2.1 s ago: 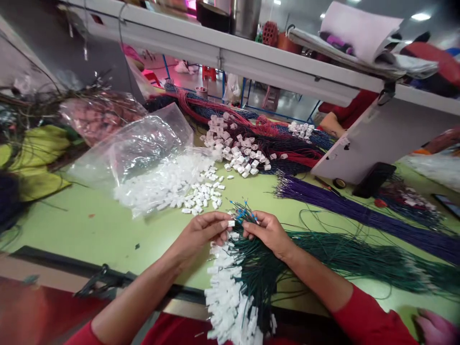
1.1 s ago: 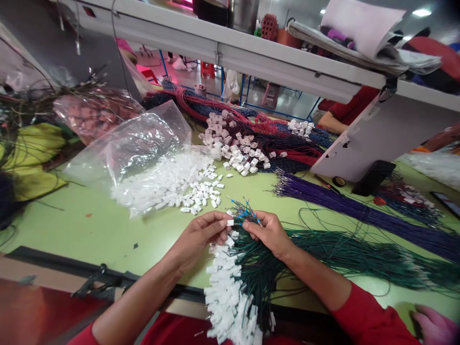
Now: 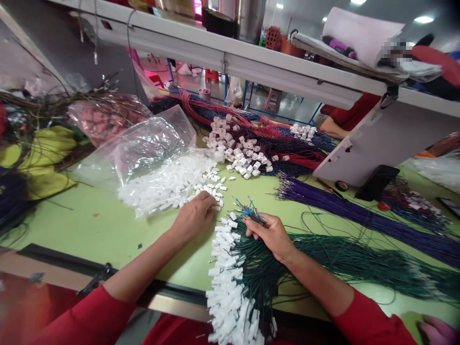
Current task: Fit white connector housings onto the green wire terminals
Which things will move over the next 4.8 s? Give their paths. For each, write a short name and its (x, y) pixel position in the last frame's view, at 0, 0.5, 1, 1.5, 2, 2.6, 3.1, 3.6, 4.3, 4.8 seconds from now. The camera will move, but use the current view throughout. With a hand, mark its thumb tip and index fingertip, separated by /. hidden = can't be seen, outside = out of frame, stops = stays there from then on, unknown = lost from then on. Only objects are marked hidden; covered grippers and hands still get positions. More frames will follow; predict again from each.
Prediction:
white connector housing: hidden (226, 215) (231, 222) (231, 225) (238, 231) hidden hidden hidden hidden hidden
white connector housing: hidden hidden hidden hidden hidden hidden (225, 212) (231, 222) (232, 223) (235, 226)
left hand: (212, 209)/(217, 209) (229, 220)/(226, 215) (231, 223)/(229, 220) (231, 225)/(230, 222) (238, 236)/(237, 231) (221, 202)/(222, 204) (228, 218)/(226, 213) (230, 222)/(228, 218) (231, 225)/(228, 221) (233, 220)/(231, 220)

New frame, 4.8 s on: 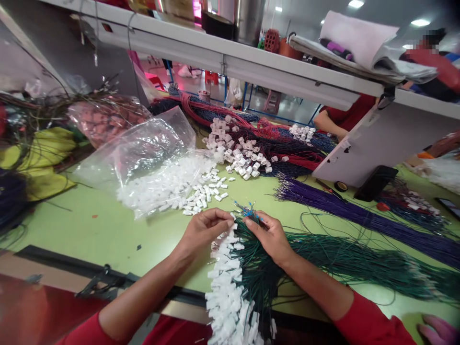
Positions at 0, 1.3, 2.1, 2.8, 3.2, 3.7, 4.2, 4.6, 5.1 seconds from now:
white connector housing: hidden hidden hidden hidden hidden hidden hidden (224, 196) (230, 205)
left hand: (232, 221)/(230, 221) (227, 227)/(230, 222) (227, 226)/(227, 221) (232, 231)/(232, 226) (222, 239)/(225, 241) (235, 258)/(233, 275) (235, 226)/(233, 233) (225, 200)/(226, 197) (224, 207)/(229, 205)
right hand: (246, 221)/(246, 227) (238, 219)/(240, 221) (242, 221)/(246, 228) (236, 226)/(241, 233) (242, 223)/(243, 221) (246, 219)/(249, 225) (240, 232)/(244, 227) (243, 222)/(249, 227) (244, 219)/(249, 224)

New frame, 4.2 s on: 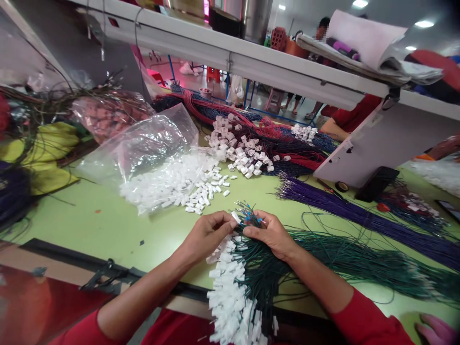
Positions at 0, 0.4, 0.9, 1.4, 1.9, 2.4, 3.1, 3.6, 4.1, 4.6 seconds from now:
white connector housing: hidden (225, 194) (231, 203) (233, 222) (235, 226) hidden hidden hidden hidden hidden
left hand: (238, 223)/(235, 231) (227, 198)/(228, 195) (226, 205)/(231, 203) (233, 224)/(235, 221) (235, 228)/(240, 224) (235, 242)/(238, 250) (218, 213)/(220, 211) (208, 203)/(210, 205) (235, 225)/(233, 219) (233, 221)/(232, 218)
right hand: (242, 229)/(246, 224) (245, 219)/(250, 225) (246, 217)/(250, 222) (246, 220)/(250, 225) (245, 222)/(248, 225) (247, 218)/(252, 225) (243, 225)/(248, 229) (245, 221)/(249, 227) (245, 225)/(252, 227) (247, 228)/(252, 229)

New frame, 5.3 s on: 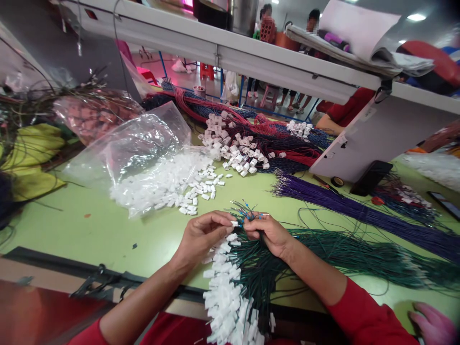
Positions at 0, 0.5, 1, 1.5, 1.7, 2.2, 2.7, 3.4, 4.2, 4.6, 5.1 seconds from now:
white connector housing: hidden hidden hidden hidden hidden (214, 200) (227, 219) (234, 225) hidden hidden hidden
white connector housing: hidden hidden hidden hidden hidden hidden hidden hidden (224, 202) (226, 213) (228, 217)
left hand: (232, 229)/(229, 227) (232, 228)/(225, 225) (234, 230)/(229, 229) (222, 222)/(223, 223) (202, 202)/(210, 199) (212, 203)/(214, 202) (227, 217)/(231, 218) (234, 227)/(237, 225) (224, 201)/(227, 199) (226, 213)/(223, 210) (226, 216)/(223, 214)
right hand: (244, 227)/(249, 228) (241, 223)/(247, 223) (239, 222)/(247, 228) (245, 214)/(250, 220) (241, 217)/(242, 223) (240, 218)/(246, 223) (236, 223)/(241, 229) (235, 227)/(241, 232) (240, 214)/(245, 222) (237, 219)/(246, 226) (237, 220)/(245, 230)

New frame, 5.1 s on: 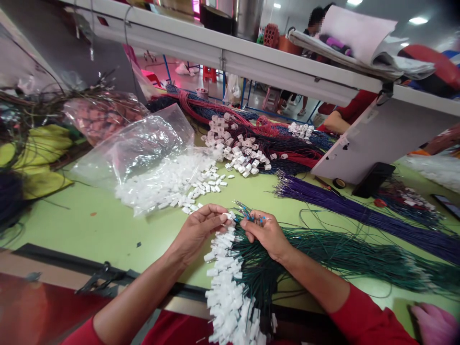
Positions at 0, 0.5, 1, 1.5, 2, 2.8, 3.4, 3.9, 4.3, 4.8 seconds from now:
white connector housing: (230, 217) (232, 226) hidden hidden hidden hidden hidden hidden hidden hidden
white connector housing: hidden hidden (203, 207) (221, 212) (228, 218) (231, 224) hidden hidden hidden hidden
white connector housing: hidden hidden hidden hidden hidden hidden hidden (197, 215) (214, 218) (227, 222)
left hand: (229, 216)/(225, 214) (237, 229)/(232, 225) (200, 208)/(207, 208) (224, 210)/(223, 209) (229, 220)/(224, 217) (235, 227)/(230, 224) (213, 222)/(212, 217) (198, 216)/(200, 213) (217, 221)/(215, 220) (228, 221)/(231, 222)
right hand: (239, 220)/(247, 230) (236, 224)/(243, 233) (243, 216)/(243, 220) (241, 219)/(248, 226) (240, 224)/(245, 230) (239, 223)/(246, 228) (247, 217)/(251, 220) (241, 221)/(245, 226) (239, 222)/(247, 230) (239, 224)/(247, 232)

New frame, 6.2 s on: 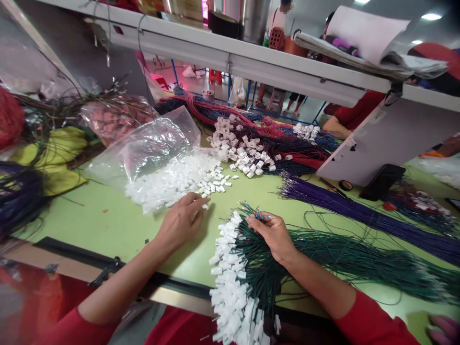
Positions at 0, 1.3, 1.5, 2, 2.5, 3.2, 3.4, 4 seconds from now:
white connector housing: (205, 206) (232, 221) (232, 221) (234, 222) (234, 216) (239, 224) (239, 225) hidden
left hand: (207, 209)/(212, 203) (231, 223)/(233, 222) (233, 223)/(234, 223) (235, 227)/(239, 219) (234, 215)/(233, 207) (237, 222)/(237, 219) (237, 225)/(235, 222) (203, 214)/(204, 206)
right hand: (247, 218)/(250, 224) (244, 226)/(247, 242) (244, 227)/(248, 241) (244, 225)/(250, 240) (245, 224)/(248, 240) (244, 224)/(249, 241) (245, 222)/(249, 238) (250, 213)/(249, 215)

